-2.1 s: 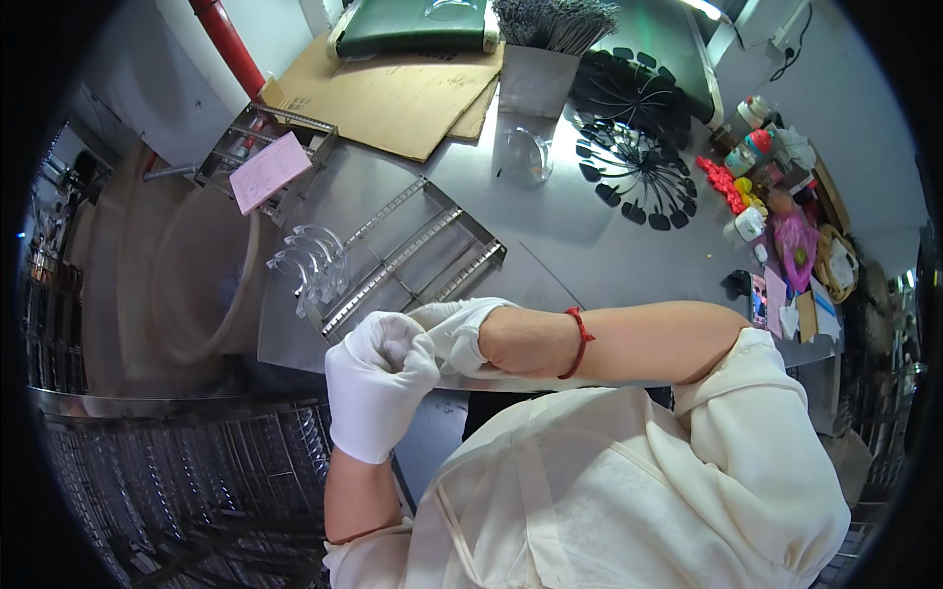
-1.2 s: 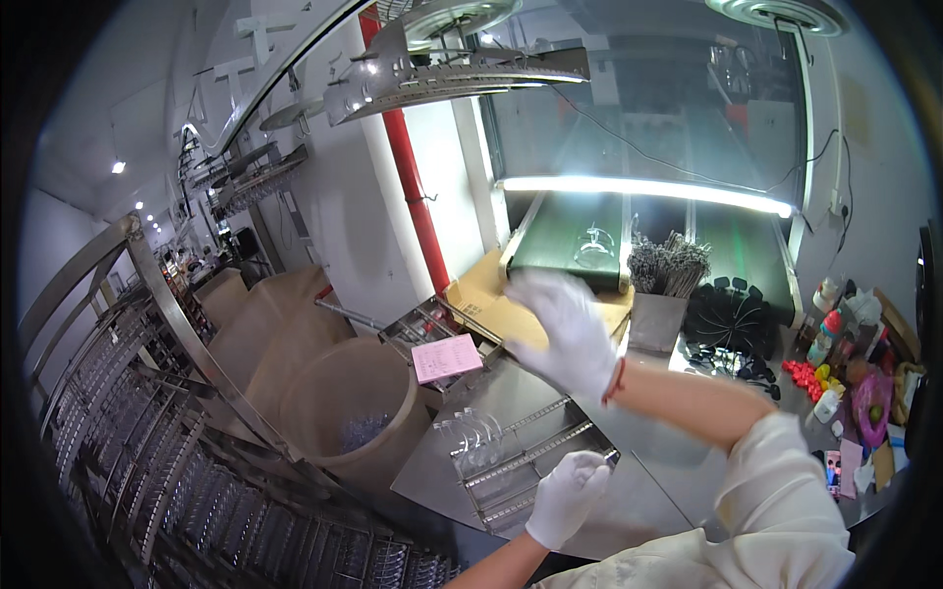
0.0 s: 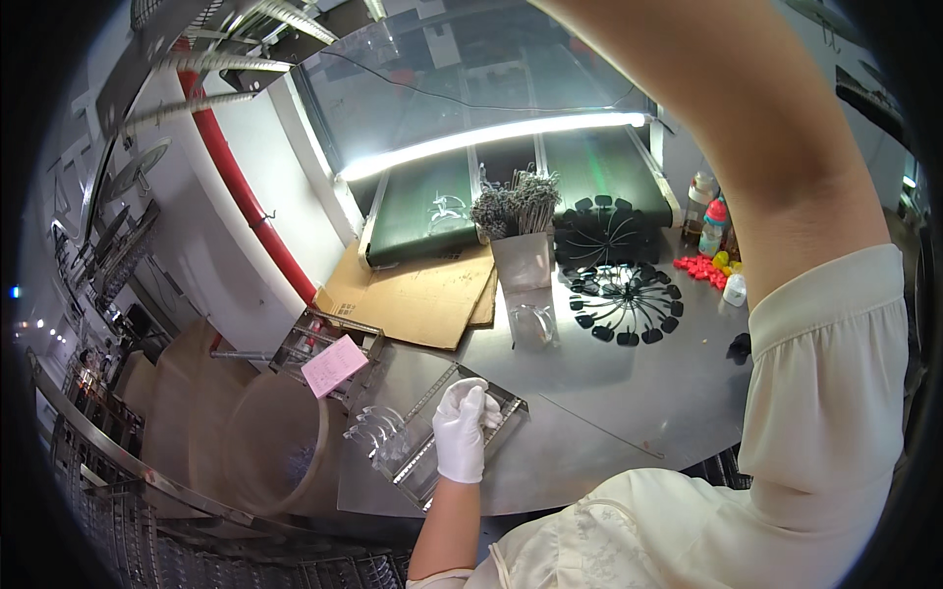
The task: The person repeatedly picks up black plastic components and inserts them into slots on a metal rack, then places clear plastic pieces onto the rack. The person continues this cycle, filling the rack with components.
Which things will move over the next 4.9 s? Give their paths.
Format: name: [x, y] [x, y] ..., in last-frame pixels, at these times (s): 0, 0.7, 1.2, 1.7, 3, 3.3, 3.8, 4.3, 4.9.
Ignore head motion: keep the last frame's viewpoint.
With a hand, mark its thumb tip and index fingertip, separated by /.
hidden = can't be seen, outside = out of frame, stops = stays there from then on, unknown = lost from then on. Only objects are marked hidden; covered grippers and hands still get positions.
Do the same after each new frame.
large slotted metal rack: [206, 59] [610, 361] [652, 397] [652, 400] [682, 376] stops
black plastic wheel of lenses: [625, 303] [625, 303] [625, 303] [623, 298] [513, 345] [482, 349] [572, 336] [520, 352] [586, 406]
black plastic wheel of lenses: [607, 236] [607, 236] [607, 236] [607, 236] [626, 294] [628, 276] [597, 323] [549, 346] [616, 392]
left hand: [477, 388]/[482, 386] [538, 416]/[541, 404] [589, 402]/[576, 407] [591, 396]/[573, 392] [527, 343]/[511, 307] [507, 338]/[474, 311] [561, 331]/[542, 296] [540, 350]/[541, 323] [599, 438]/[606, 358]
right hand: [239, 15]/outside [701, 329]/[689, 328] [714, 383]/[715, 397] [650, 285]/[653, 288] [607, 283]/[609, 280] [623, 269]/[624, 269] [632, 290]/[617, 307] [599, 333]/[582, 335] [662, 381]/[652, 385]

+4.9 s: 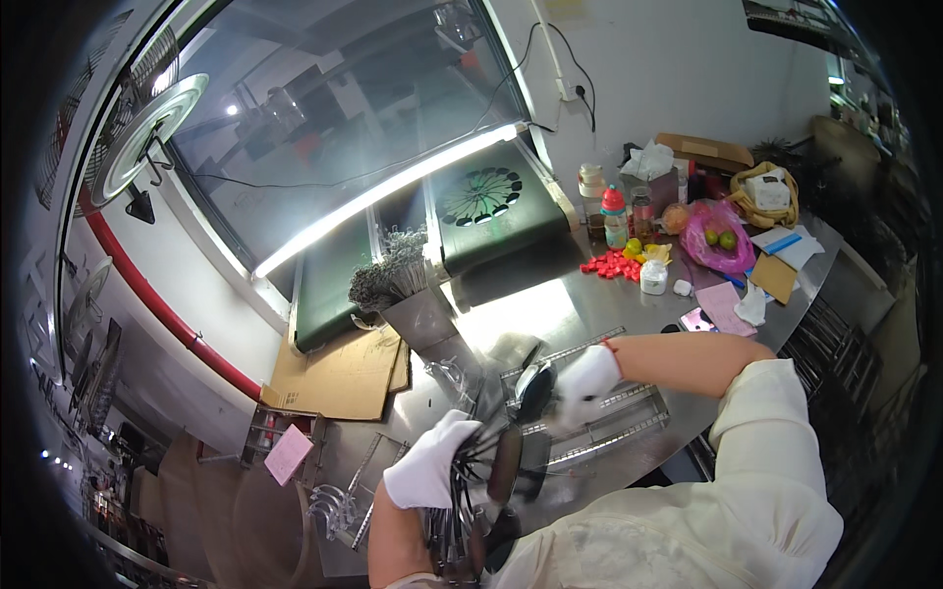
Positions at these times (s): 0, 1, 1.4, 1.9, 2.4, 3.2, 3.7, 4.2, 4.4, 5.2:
black plastic wheel of lenses: [474, 464] [440, 433] [454, 442] [461, 459] [463, 443] [432, 433] [477, 444] [466, 442] [448, 431] [425, 416]
black plastic wheel of lenses: [479, 456] [450, 431] [461, 439] [460, 460] [461, 444] [433, 432] [474, 446] [463, 444] [445, 432] [431, 415]
stack of black lenses: hidden hidden hidden [575, 402] [542, 404] [557, 417] [567, 426] [548, 430] [541, 431] [509, 418]
left hand: [483, 497]/[468, 423] [444, 457]/[447, 411] [465, 482]/[477, 423] [468, 482]/[463, 421] [479, 473]/[465, 402] [464, 465]/[466, 426] [492, 451]/[465, 393] [487, 431]/[476, 407] [452, 407]/[408, 360] [420, 402]/[403, 363]
right hand: [560, 418]/[552, 423] [661, 351]/[657, 340] [608, 327]/[595, 298] [572, 415]/[558, 417] [556, 411]/[542, 407] [523, 410]/[503, 405] [583, 451]/[576, 455] [475, 401]/[468, 389] [543, 454]/[533, 455] [490, 418]/[478, 399]

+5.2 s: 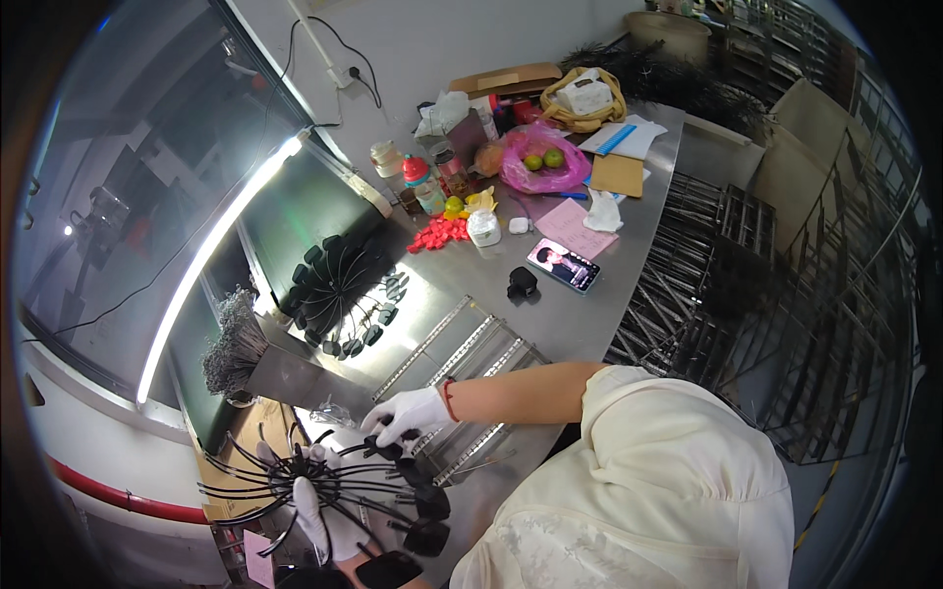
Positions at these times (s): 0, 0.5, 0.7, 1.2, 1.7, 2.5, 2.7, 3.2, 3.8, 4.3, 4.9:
black plastic wheel of lenses: [321, 479] [309, 463] [338, 449] [374, 435] [388, 399] [400, 407] [252, 486] hidden hidden hidden hidden
black plastic wheel of lenses: [321, 479] [309, 463] [338, 449] [374, 435] [388, 399] [400, 407] [252, 486] hidden hidden hidden hidden
stack of black lenses: [401, 437] [413, 428] [391, 441] [406, 446] [426, 454] [464, 469] [475, 442] [486, 400] [463, 457] [442, 443] [434, 438]
left hand: [295, 479]/[267, 445] [287, 449]/[278, 423] [320, 425]/[289, 405] [368, 410]/[318, 386] [419, 396]/[337, 354] [405, 419]/[365, 377] [268, 388]/[254, 374] [467, 420]/[467, 408] [486, 456]/[505, 451] [458, 457]/[468, 440] [449, 451]/[457, 443]
right hand: [382, 448]/[364, 432] [388, 430]/[374, 421] [398, 452]/[379, 440] [410, 455]/[401, 448] [428, 443]/[421, 452] [464, 479]/[454, 473] [453, 459]/[438, 456] [465, 405]/[455, 398] [465, 471]/[436, 455] [453, 462]/[418, 432] [442, 453]/[409, 423]

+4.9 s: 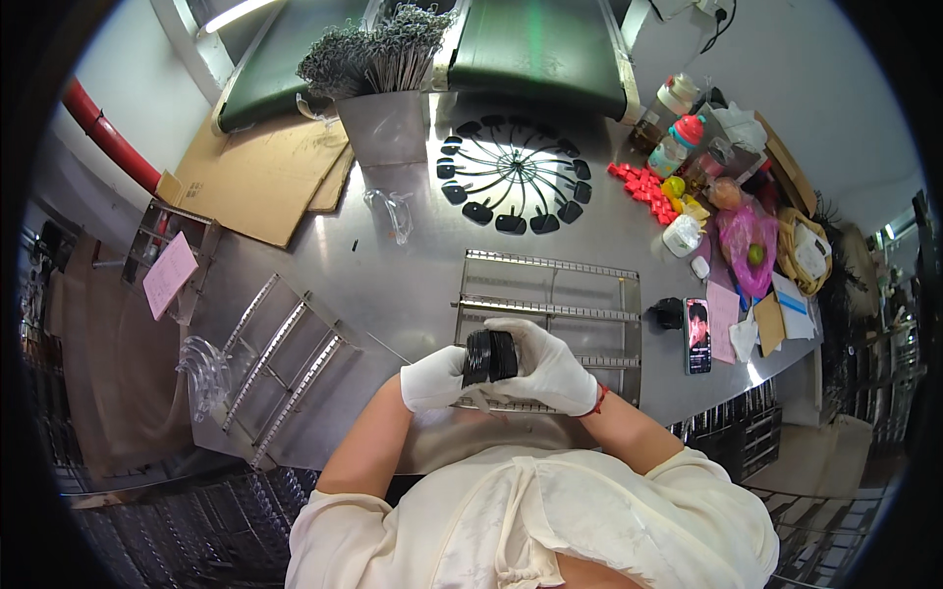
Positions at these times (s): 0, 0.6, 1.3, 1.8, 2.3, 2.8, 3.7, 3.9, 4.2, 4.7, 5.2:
stack of black lenses: [489, 358] [494, 345] [472, 365] [470, 365] [465, 344] [460, 348] [458, 348] [459, 347] [453, 337] [530, 345] [575, 261]
left hand: [482, 377]/[498, 378] [486, 367]/[503, 369] [489, 339]/[492, 326] [486, 339]/[490, 326] [479, 332]/[487, 320] [478, 329]/[487, 321] [479, 328]/[485, 321] [479, 328]/[486, 320] [476, 327]/[487, 318] [540, 361]/[550, 362] [500, 267]/[484, 212]
right hand: [493, 388]/[488, 324] [501, 367]/[497, 307] [477, 274]/[467, 250] [521, 283]/[517, 250] [543, 282]/[537, 252] [542, 277]/[543, 254] [530, 283]/[521, 252] [535, 290]/[524, 253] [544, 283]/[541, 238] [530, 372]/[519, 313] [562, 276]/[565, 242]

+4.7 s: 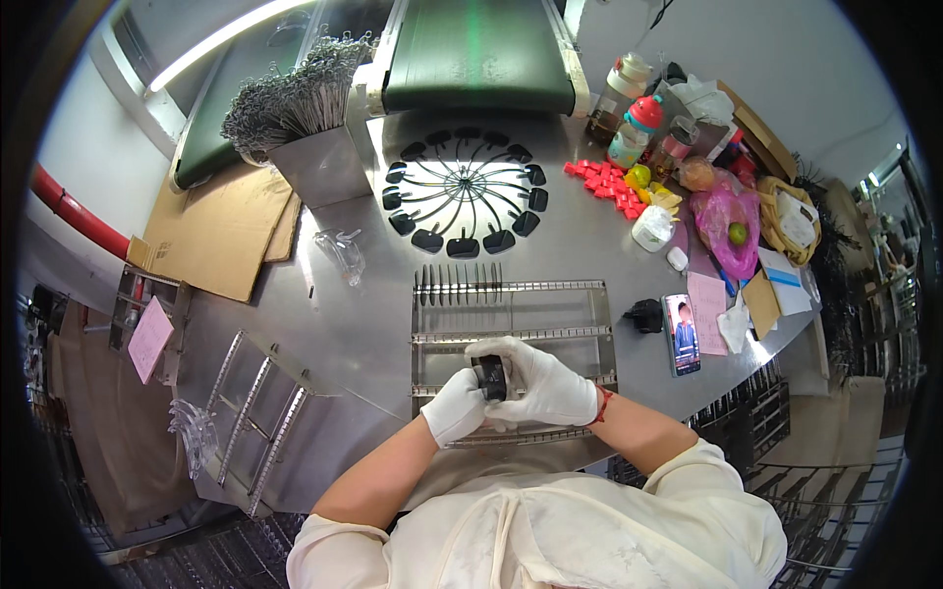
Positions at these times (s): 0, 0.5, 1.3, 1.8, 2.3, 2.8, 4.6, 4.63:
large slotted metal rack: [513, 361] [513, 361] [513, 361] [513, 361] [513, 361] [513, 361] [531, 397] [534, 398]
stack of black lenses: [491, 377] [531, 272] [559, 273] [581, 280] [602, 277] [605, 292] [553, 336] [553, 336]
thin metal rod: [383, 408] [383, 408] [383, 408] [383, 408] [383, 408] [383, 408] [320, 319] [321, 319]
left hand: [506, 391]/[517, 390] [451, 299]/[427, 243] [362, 364]/[362, 362] [437, 367]/[438, 345] [440, 466]/[445, 455] [469, 462]/[477, 444] [291, 331]/[306, 329] [288, 326]/[304, 325]
right hand: [490, 408]/[471, 349] [521, 297]/[518, 261] [558, 306]/[548, 281] [563, 303]/[559, 282] [585, 311]/[576, 277] [582, 298]/[573, 259] [544, 487]/[574, 473] [546, 489]/[576, 475]

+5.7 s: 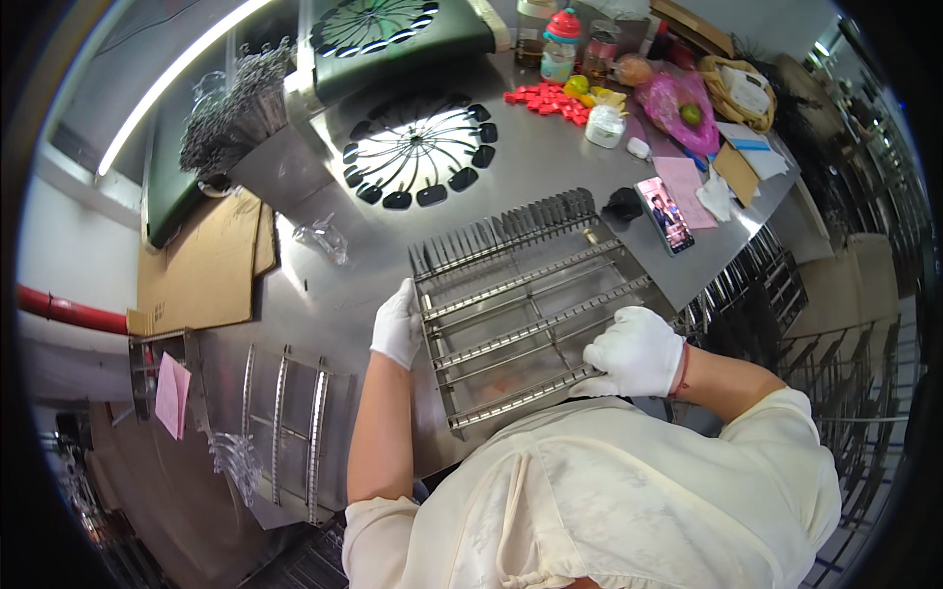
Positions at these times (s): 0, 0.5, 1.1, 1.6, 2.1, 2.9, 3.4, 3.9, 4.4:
large slotted metal rack: [533, 317] [509, 305] [477, 300] [482, 304] [474, 308] stops
black plastic wheel of lenses: [418, 147] [418, 147] [418, 147] [418, 147] [416, 148] [384, 80] [401, 82] [349, 313] [420, 434]
black plastic wheel of lenses: [373, 22] [373, 22] [373, 22] [373, 22] [373, 22] [373, 22] [386, 58] [326, 357] [442, 517]
left hand: [399, 278]/[409, 301] [367, 273]/[372, 284] [369, 289]/[357, 275] [372, 290]/[367, 272] [385, 294]/[377, 278] [396, 297]/[383, 282] [374, 276]/[346, 258] [400, 323]/[350, 233] [435, 458]/[417, 367]
right hand: [580, 393]/[607, 366] [543, 390]/[574, 364] [523, 227]/[533, 221] [572, 170]/[571, 153] [439, 155]/[448, 151] [405, 83]/[409, 86] [429, 97]/[434, 93] [443, 349]/[434, 325] [513, 323]/[490, 317]

